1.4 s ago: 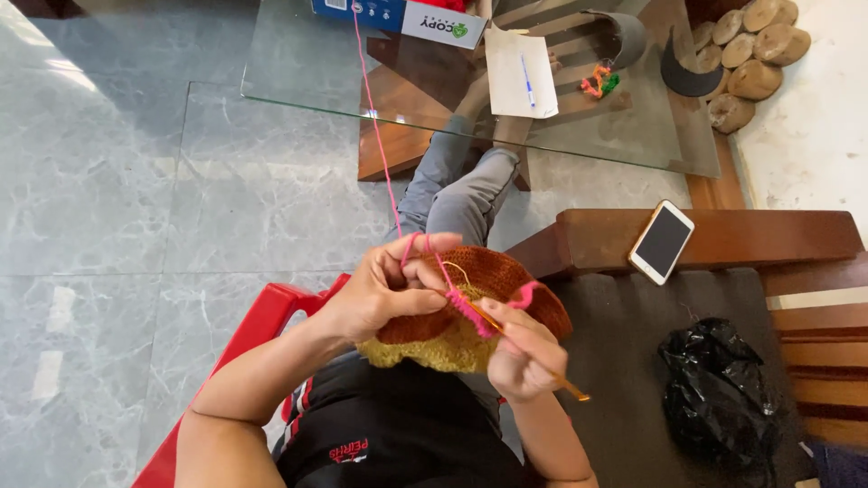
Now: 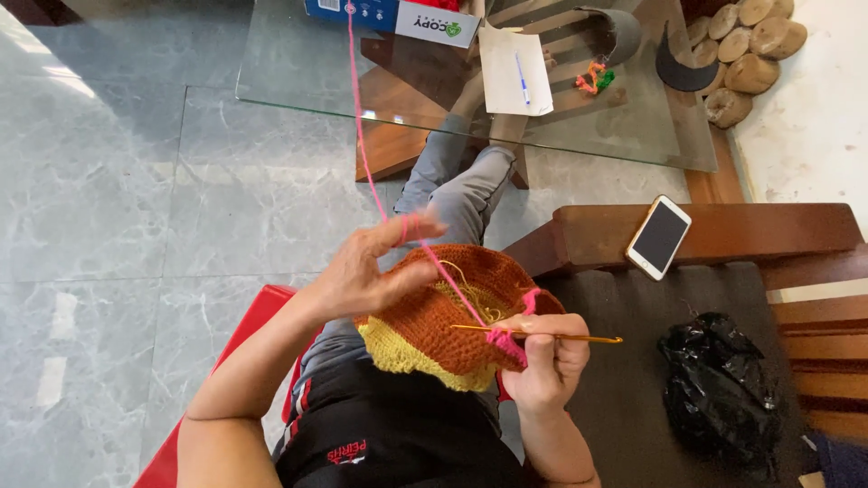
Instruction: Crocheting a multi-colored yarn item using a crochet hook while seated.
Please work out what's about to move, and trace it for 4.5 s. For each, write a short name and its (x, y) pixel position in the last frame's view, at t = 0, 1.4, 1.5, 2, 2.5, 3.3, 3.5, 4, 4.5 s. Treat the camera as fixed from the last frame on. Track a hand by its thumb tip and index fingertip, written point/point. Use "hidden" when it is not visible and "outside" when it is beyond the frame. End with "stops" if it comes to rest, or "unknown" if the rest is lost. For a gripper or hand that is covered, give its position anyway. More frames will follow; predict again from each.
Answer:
orange metal crochet hook: (537, 333) (534, 355) (533, 347) (491, 321) (522, 306) (481, 333) (526, 348) (528, 318) (506, 358)
pink yarn strand: (368, 169) (375, 162) (377, 162) (376, 160) (375, 160) (383, 159) (357, 161) (358, 165) (367, 167)
left hand: (435, 271)/(443, 231) (440, 331)/(457, 224) (439, 327)/(462, 235) (457, 320)/(445, 224) (442, 318)/(459, 252) (443, 306)/(454, 252) (440, 294)/(446, 273) (432, 280)/(441, 274) (422, 256)/(427, 206)
right hand: (543, 337)/(528, 328) (533, 359)/(514, 346) (537, 354)/(516, 351) (482, 321)/(485, 309) (535, 309)/(524, 307) (470, 336)/(475, 332) (516, 345)/(523, 337) (528, 319)/(524, 317) (509, 358)/(500, 354)

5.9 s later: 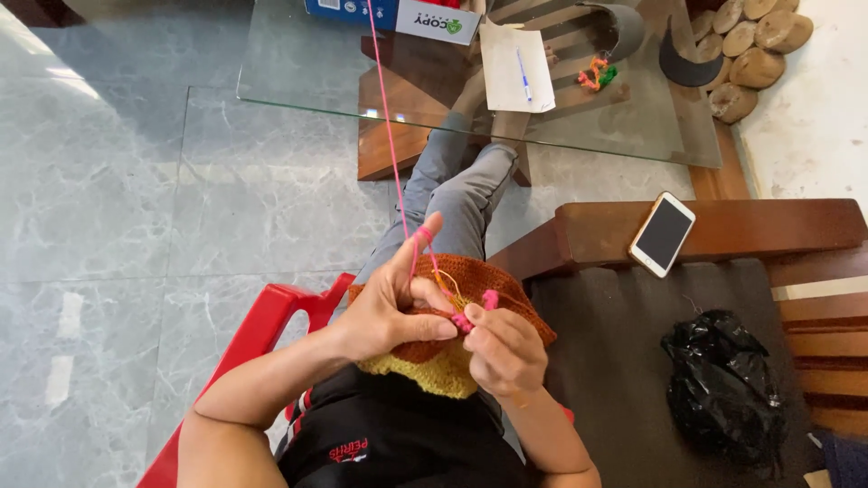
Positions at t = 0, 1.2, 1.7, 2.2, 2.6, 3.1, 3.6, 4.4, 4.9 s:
orange metal crochet hook: (480, 335) (512, 347) (520, 331) (498, 313) (512, 314) (510, 309) (525, 322) (495, 341) (486, 352)
brown, yellow and pink crochet piece: (448, 323) (436, 325) (439, 328) (433, 325) (428, 331) (432, 330) (432, 331) (444, 321) (445, 322)
pink yarn strand: (393, 156) (389, 161) (391, 160) (377, 160) (396, 161) (385, 160) (385, 163) (374, 160) (364, 162)
left hand: (457, 338)/(434, 216) (442, 320)/(464, 239) (451, 317)/(466, 257) (448, 312)/(457, 245) (452, 316)/(458, 239) (447, 314)/(458, 257) (443, 309)/(454, 262) (448, 273)/(442, 287) (434, 305)/(427, 296)
right hand: (474, 333)/(467, 336) (504, 348)/(512, 343) (514, 331)/(517, 326) (485, 316)/(486, 313) (507, 310)/(504, 304) (520, 311)/(512, 307) (530, 324)/(517, 321) (495, 347)/(491, 342) (484, 353)/(483, 351)

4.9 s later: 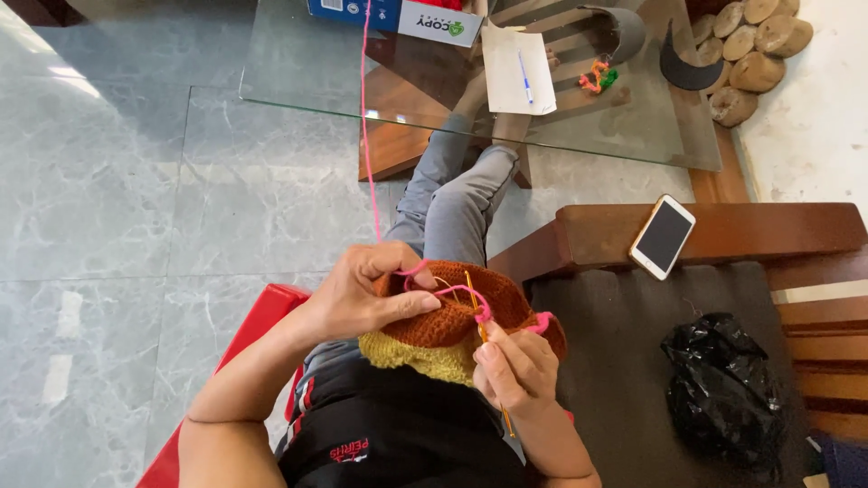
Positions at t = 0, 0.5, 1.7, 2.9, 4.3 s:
orange metal crochet hook: (488, 350) (493, 350) (476, 348) (523, 311) (529, 335)
pink yarn strand: (368, 160) (374, 176) (391, 159) (397, 160) (381, 163)
left hand: (437, 302)/(429, 293) (383, 331)/(355, 356) (447, 339)/(457, 250) (454, 317)/(460, 283) (439, 305)/(449, 224)
right hand: (486, 351)/(485, 349) (488, 346)/(489, 348) (474, 340)/(471, 340) (520, 310)/(517, 310) (528, 338)/(529, 329)

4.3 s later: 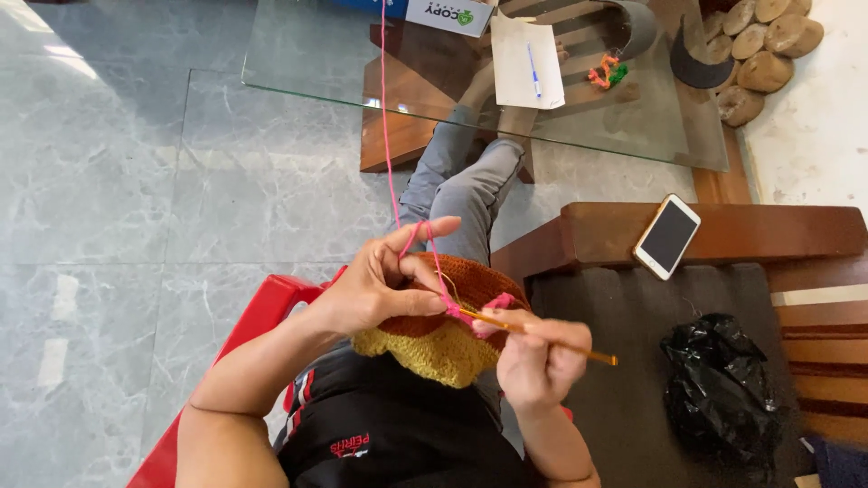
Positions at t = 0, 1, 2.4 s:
orange metal crochet hook: (534, 335) (537, 336) (530, 304)
left hand: (444, 303)/(456, 220) (434, 324)/(465, 268) (444, 311)/(468, 277)
right hand: (533, 338)/(534, 329) (551, 344)/(543, 335) (538, 301)/(530, 302)

